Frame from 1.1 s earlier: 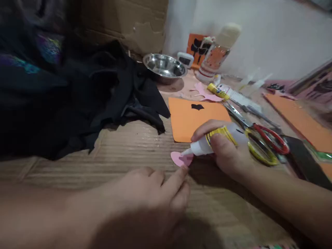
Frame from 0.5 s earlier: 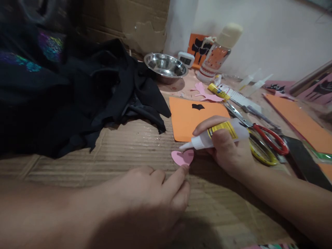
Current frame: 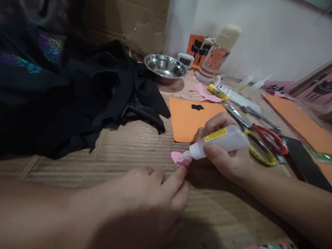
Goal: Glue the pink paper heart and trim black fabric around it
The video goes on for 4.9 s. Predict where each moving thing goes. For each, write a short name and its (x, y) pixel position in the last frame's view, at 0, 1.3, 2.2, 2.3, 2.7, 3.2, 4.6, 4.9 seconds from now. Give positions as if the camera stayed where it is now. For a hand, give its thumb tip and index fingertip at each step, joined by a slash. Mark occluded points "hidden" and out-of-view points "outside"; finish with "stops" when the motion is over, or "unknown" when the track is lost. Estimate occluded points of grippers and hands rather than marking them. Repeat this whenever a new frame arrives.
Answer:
clear glue bottle with yellow label: (218, 142) (216, 141) (228, 137) (226, 140) (222, 143) (221, 141) (218, 142) (218, 140)
right hand: (202, 146)/(208, 138) (207, 145)/(199, 148) (209, 152)/(198, 139) (198, 149)/(197, 137) (227, 156)/(193, 140) (198, 150)/(193, 140) (198, 143)/(199, 147) (219, 139)/(195, 144)

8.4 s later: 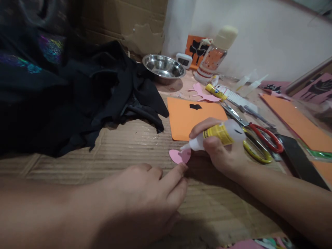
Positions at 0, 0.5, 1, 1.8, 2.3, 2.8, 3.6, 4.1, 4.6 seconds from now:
clear glue bottle with yellow label: (216, 136) (214, 130) (214, 140) (224, 139) (220, 140) (219, 137) (211, 137) (218, 139) (219, 137)
left hand: (178, 213)/(182, 184) (178, 212)/(179, 185) (178, 208)/(185, 180) (178, 214)/(185, 187) (179, 216)/(178, 195) (179, 211)/(183, 183) (179, 209)/(184, 180) (178, 206)/(184, 180) unknown
right hand: (204, 137)/(196, 141) (200, 135)/(207, 124) (212, 137)/(197, 143) (212, 150)/(205, 136) (230, 136)/(209, 134) (207, 133)/(214, 129) (196, 134)/(193, 141) (207, 137)/(196, 146) (205, 134)/(198, 137)

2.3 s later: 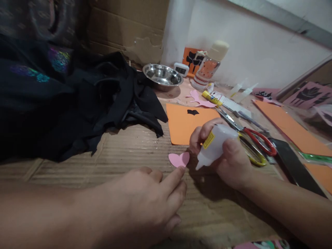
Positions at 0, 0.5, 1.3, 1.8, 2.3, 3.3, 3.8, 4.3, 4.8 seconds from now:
clear glue bottle with yellow label: (215, 144) (214, 141) (206, 141) (213, 143) (214, 140) (209, 145) (224, 136) (216, 132) (207, 133)
left hand: (179, 219)/(177, 199) (179, 214)/(182, 187) (179, 213)/(183, 183) (178, 209)/(183, 184) unknown
right hand: (223, 140)/(205, 138) (203, 137)/(209, 133) (193, 138)/(190, 145) (203, 141)/(193, 149) (201, 138)/(196, 141) (182, 154)/(190, 138) (200, 144)/(197, 136) (214, 139)/(193, 134) (198, 127)/(189, 136)

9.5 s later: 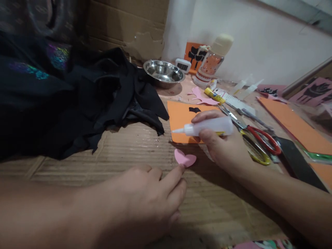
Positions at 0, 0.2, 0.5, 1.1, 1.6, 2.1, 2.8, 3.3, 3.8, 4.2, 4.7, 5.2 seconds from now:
clear glue bottle with yellow label: (207, 127) (205, 125) (204, 127) (209, 139) (205, 143) (202, 141) (202, 141) (203, 149) (206, 143) (216, 129) (208, 134) (210, 133)
right hand: (197, 130)/(195, 123) (196, 128)/(193, 118) (197, 127)/(194, 120) (198, 135)/(202, 135) (192, 139)/(191, 151) (189, 136)/(190, 149) (182, 135)/(188, 148) (180, 147)/(185, 154) (189, 139)/(189, 149) (216, 117)/(197, 127) (195, 137)/(195, 132) (198, 138)/(189, 134)

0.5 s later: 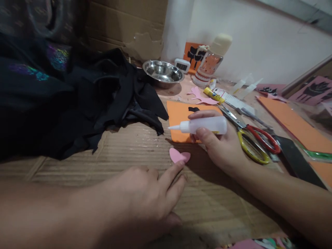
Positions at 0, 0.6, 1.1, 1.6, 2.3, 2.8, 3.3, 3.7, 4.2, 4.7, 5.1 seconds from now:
clear glue bottle with yellow label: (202, 126) (208, 138) (203, 142) (201, 140) (201, 140) (202, 148) (205, 142) (214, 128) (206, 133) stops
left hand: (178, 219)/(182, 180) (178, 214)/(180, 181) (178, 210)/(178, 181) (165, 208)/(178, 182) unknown
right hand: (195, 127)/(193, 119) (197, 134)/(201, 134) (191, 138)/(189, 150) (187, 135)/(189, 148) (181, 134)/(187, 147) (179, 146)/(184, 154) (187, 138)/(187, 148) (213, 116)/(196, 127) (193, 136)/(194, 131) (196, 137)/(188, 133) (195, 129)/(195, 131)

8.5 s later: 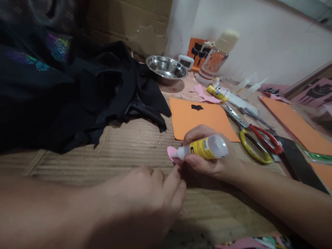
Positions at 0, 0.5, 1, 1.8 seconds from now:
right hand: (179, 157)/(186, 150) (177, 158)/(183, 148) (175, 155)/(183, 144) (182, 145)/(189, 142)

